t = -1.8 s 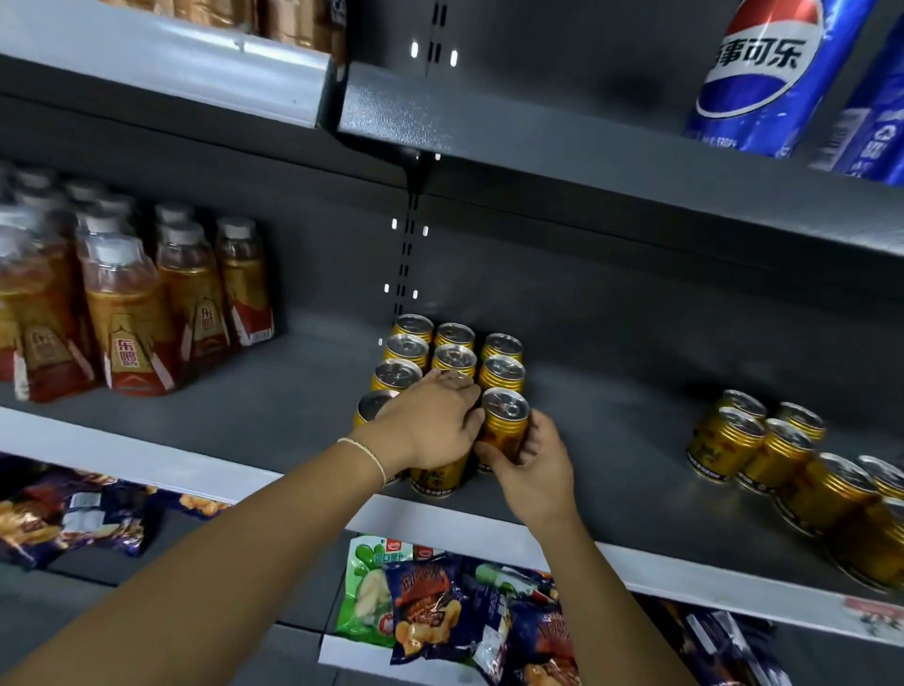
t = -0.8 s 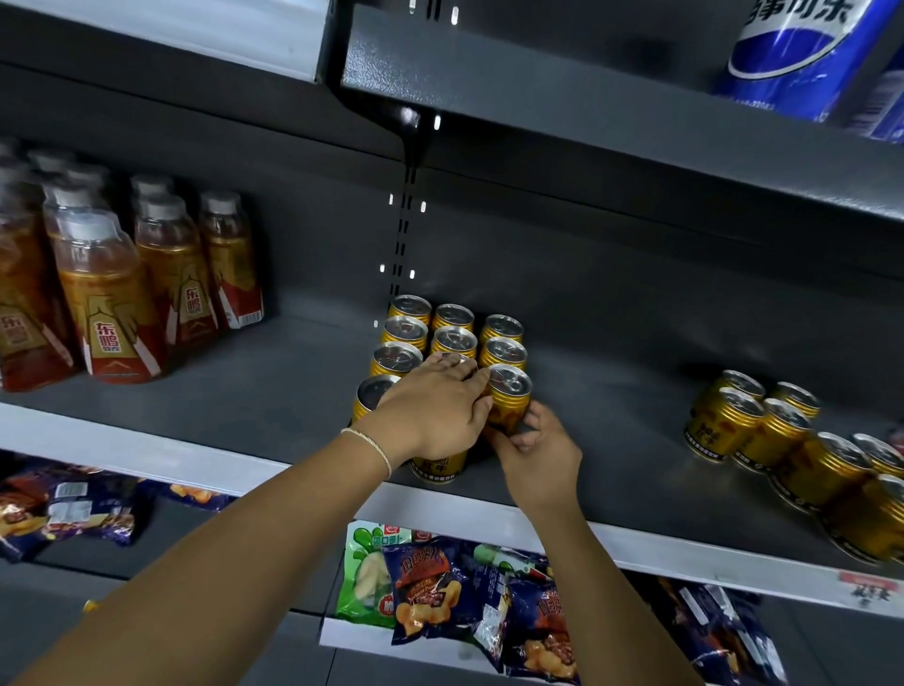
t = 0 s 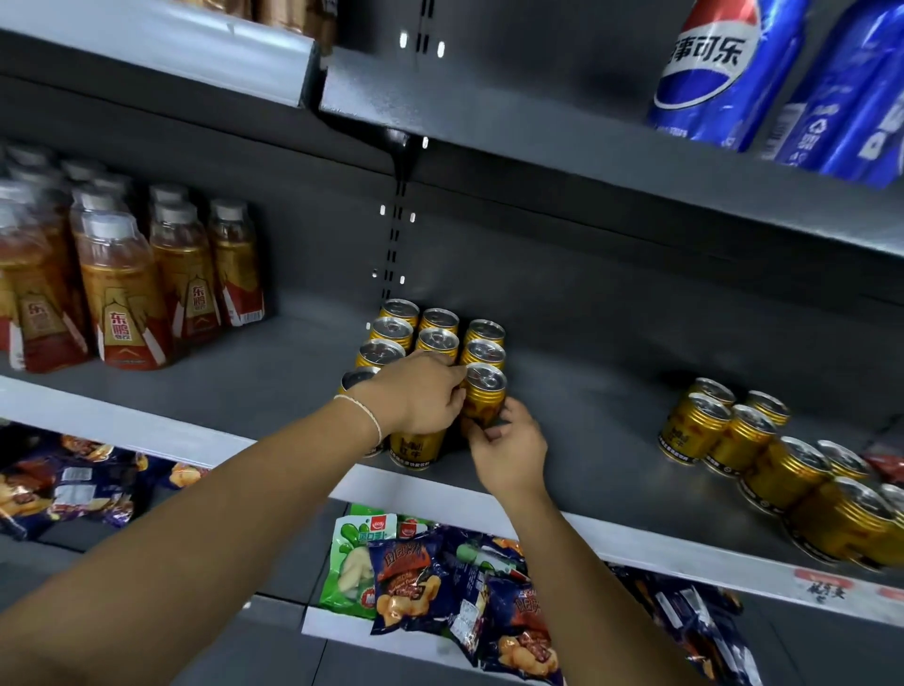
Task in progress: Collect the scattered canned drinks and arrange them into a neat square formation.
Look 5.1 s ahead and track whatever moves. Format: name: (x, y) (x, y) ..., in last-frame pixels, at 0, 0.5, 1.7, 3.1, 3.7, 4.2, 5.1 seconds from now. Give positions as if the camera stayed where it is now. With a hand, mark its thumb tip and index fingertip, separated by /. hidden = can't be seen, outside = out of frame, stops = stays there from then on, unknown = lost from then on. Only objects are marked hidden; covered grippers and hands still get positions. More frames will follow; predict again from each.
gold Red Bull can: (836, 519) (836, 519) (761, 485) (476, 438) stops
left hand: (466, 389)/(461, 375) (633, 426)/(626, 403) (801, 540)/(794, 480) (462, 399)/(452, 367) (466, 399)/(456, 359) (476, 395)/(465, 388) (644, 440)/(631, 405)
right hand: (465, 424)/(490, 401) (675, 443)/(689, 419) (776, 445)/(804, 435) (450, 462)/(486, 414) (451, 459)/(488, 413) (461, 448)/(488, 412) (682, 420)/(692, 403)

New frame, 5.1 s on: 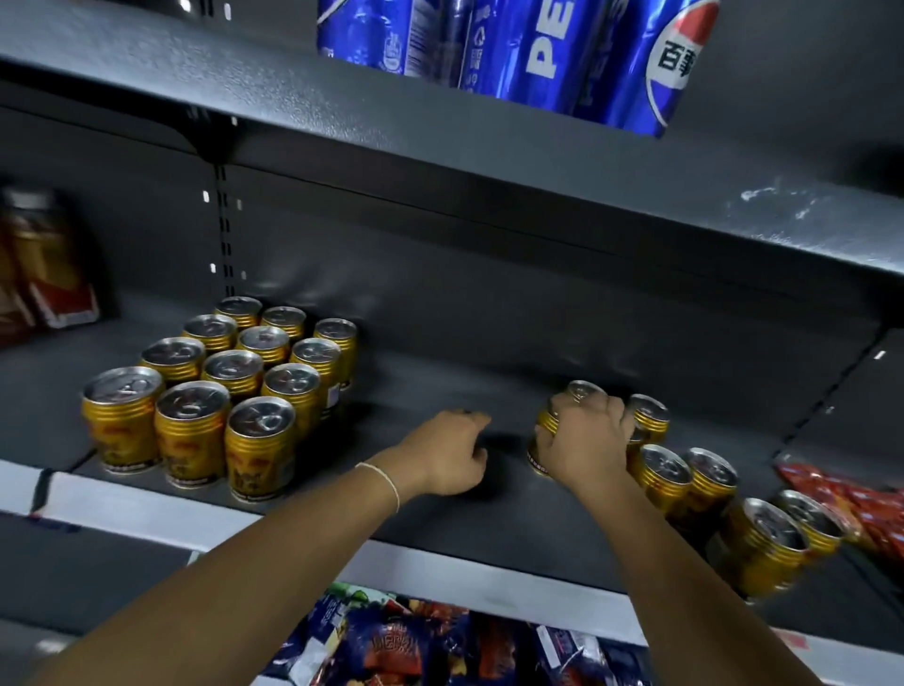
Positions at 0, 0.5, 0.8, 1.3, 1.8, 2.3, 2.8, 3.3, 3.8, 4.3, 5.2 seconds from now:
gold Red Bull can: (551, 433) (478, 404) (420, 356) (377, 369) (378, 359) (376, 355) stops
gold Red Bull can: (583, 390) (583, 390) (583, 390) (583, 390) (583, 390) (583, 390) (583, 390) (583, 390) (566, 425) (500, 401) (357, 387)
left hand: (485, 449)/(484, 410) (474, 458)/(477, 386) (429, 410)/(423, 337) (332, 346)/(335, 345) (344, 357)/(359, 330) (344, 358)/(361, 330) (344, 356)/(352, 322) (401, 351)/(397, 332) (490, 433)/(485, 401) (460, 428)/(453, 385) (314, 371)/(339, 331)
right hand: (540, 426)/(557, 408) (476, 390)/(497, 345) (402, 357)/(420, 345) (359, 385)/(389, 355) (361, 386)/(392, 355) (363, 383)/(392, 356) (370, 387)/(395, 357) (513, 369)/(525, 357) (561, 409)/(568, 387) (498, 388)/(509, 349) (349, 404)/(376, 376)

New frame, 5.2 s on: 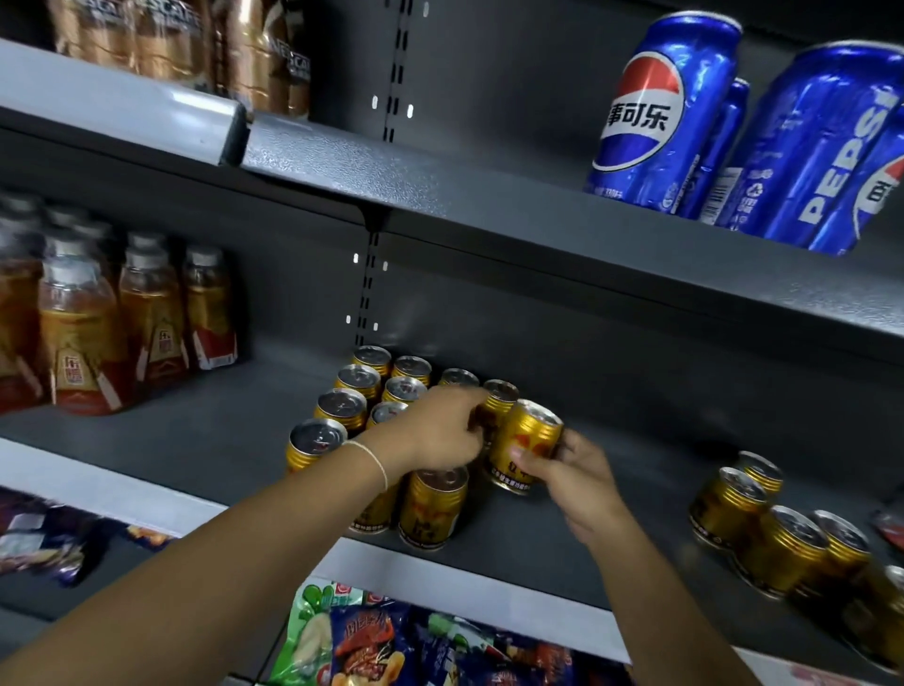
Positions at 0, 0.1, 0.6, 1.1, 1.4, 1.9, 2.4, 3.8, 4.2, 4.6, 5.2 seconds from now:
gold Red Bull can: (523, 446) (513, 454) (503, 438) (501, 432) (501, 433) (501, 423) stops
gold Red Bull can: (727, 506) (727, 506) (727, 506) (727, 506) (727, 506) (727, 506) hidden (590, 453) (516, 477) (496, 475) (499, 468)
left hand: (480, 428)/(492, 389) (465, 427)/(472, 407) (487, 442)/(486, 407) (489, 442)/(488, 407) (488, 443)/(485, 405) (472, 430)/(477, 416) (617, 496)/(617, 466) (598, 514)/(566, 392) (471, 447)/(478, 419) (475, 453)/(482, 436) (478, 450)/(488, 422)
right hand: (507, 459)/(524, 432) (492, 471)/(510, 443) (478, 461)/(507, 435) (482, 457)/(501, 428) (484, 457)/(507, 427) (557, 468)/(575, 442) (701, 496)/(715, 466) (582, 457)/(574, 425) (495, 491)/(517, 446) (473, 499)/(502, 446) (481, 493)/(509, 444)

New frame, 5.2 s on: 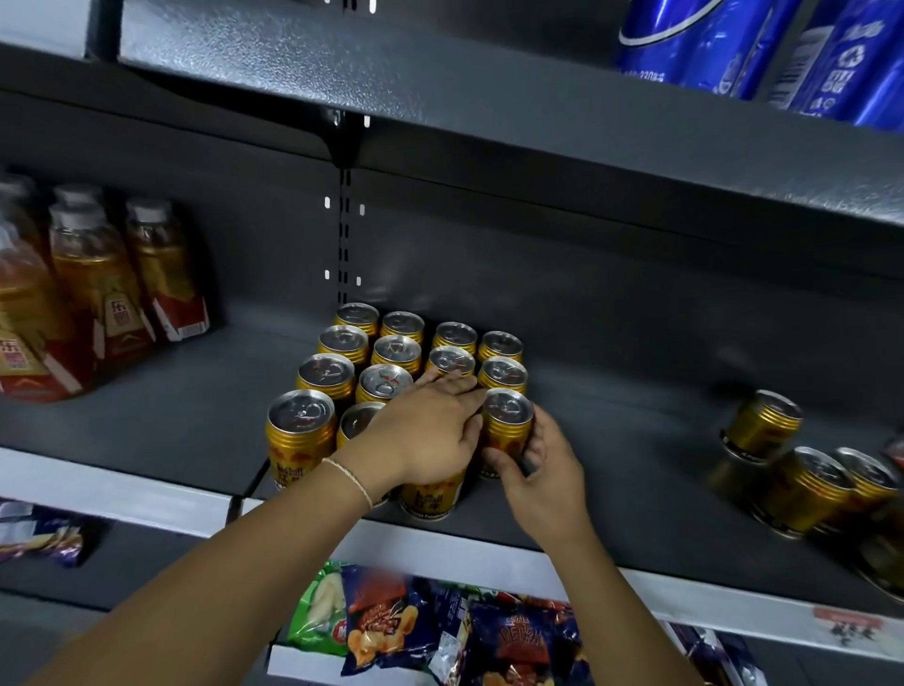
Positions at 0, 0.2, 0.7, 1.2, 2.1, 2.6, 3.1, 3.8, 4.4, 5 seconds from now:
gold Red Bull can: (801, 491) (801, 491) (801, 491) (787, 497) (721, 493) (596, 457) (512, 492) (502, 482) stops
left hand: (481, 412)/(490, 380) (482, 411)/(493, 381) (514, 405)/(512, 392) (709, 471)/(699, 440) (767, 568)/(721, 486) (620, 532)/(599, 482) (472, 470)/(489, 419) (469, 481)/(488, 419) (475, 462)/(487, 433) (747, 490)/(747, 448)
right hand: (486, 455)/(514, 401) (485, 452)/(514, 401) (561, 437)/(575, 410) (778, 471)/(778, 447) (721, 436)/(724, 424) (606, 470)/(609, 427) (494, 510)/(523, 462) (482, 503)/(516, 449) (564, 471)/(549, 458) (843, 489)/(836, 472)

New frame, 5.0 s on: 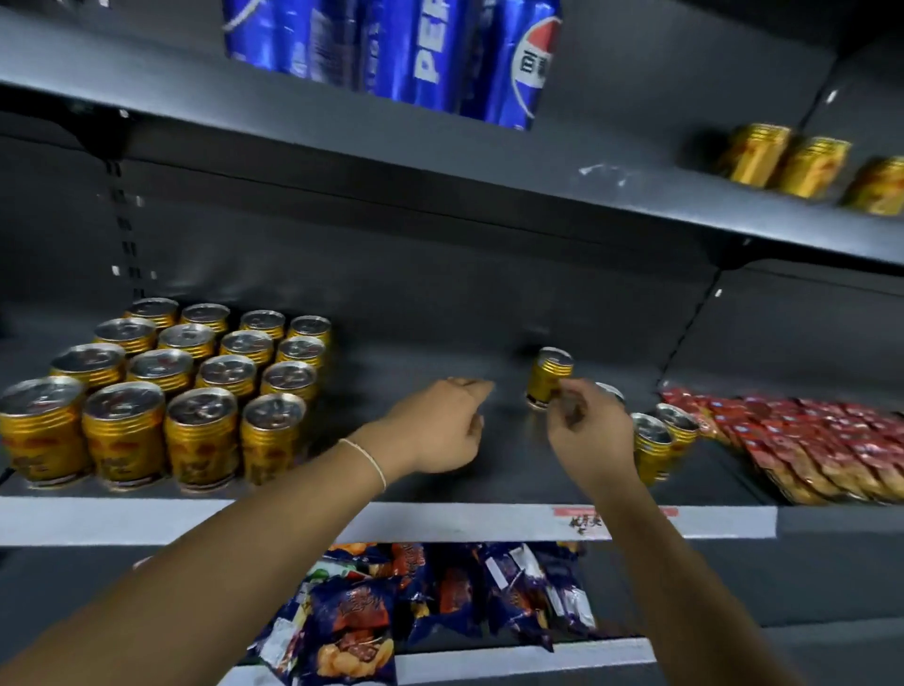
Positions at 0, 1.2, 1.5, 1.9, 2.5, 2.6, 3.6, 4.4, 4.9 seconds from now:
gold Red Bull can: (648, 446) (546, 410) (463, 381) (386, 376) (357, 350) stops
gold Red Bull can: (609, 396) (609, 396) (609, 396) (609, 396) (609, 396) (609, 396) (609, 396) (586, 416) (508, 401)
left hand: (478, 415)/(488, 383) (573, 457)/(547, 420) (478, 409)/(464, 388) (372, 361)/(357, 318) (335, 352)/(327, 317) (336, 350)/(327, 317) (349, 339)/(337, 320) (548, 427)/(542, 401) (514, 444)/(506, 381)
right hand: (556, 405)/(555, 393) (542, 363)/(558, 368) (465, 351)/(459, 361) (372, 382)/(384, 361) (335, 367)/(364, 349) (338, 365)/(366, 348) (436, 361)/(445, 350) (577, 406)/(588, 374) (498, 365)/(515, 352)

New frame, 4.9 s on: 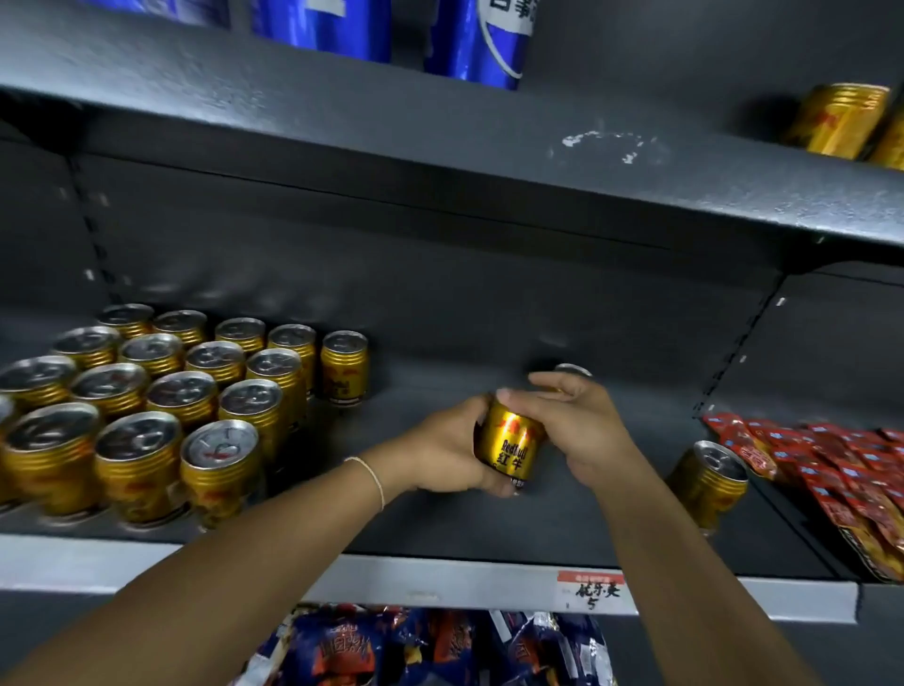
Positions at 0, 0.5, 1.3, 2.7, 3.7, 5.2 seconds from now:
gold Red Bull can: (510, 437) (386, 393) (331, 388) stops
gold Red Bull can: (706, 482) (706, 482) (706, 482) (706, 482) (637, 476) (361, 446)
left hand: (514, 492)/(511, 412) (389, 429)/(390, 377) (306, 382)/(317, 352) (483, 420)/(483, 398) (617, 509)/(607, 478) (269, 413)/(294, 382)
right hand: (499, 393)/(525, 375) (371, 392)/(382, 386) (305, 416)/(340, 378) (557, 417)/(570, 388) (636, 457)/(676, 422) (337, 458)/(355, 394)

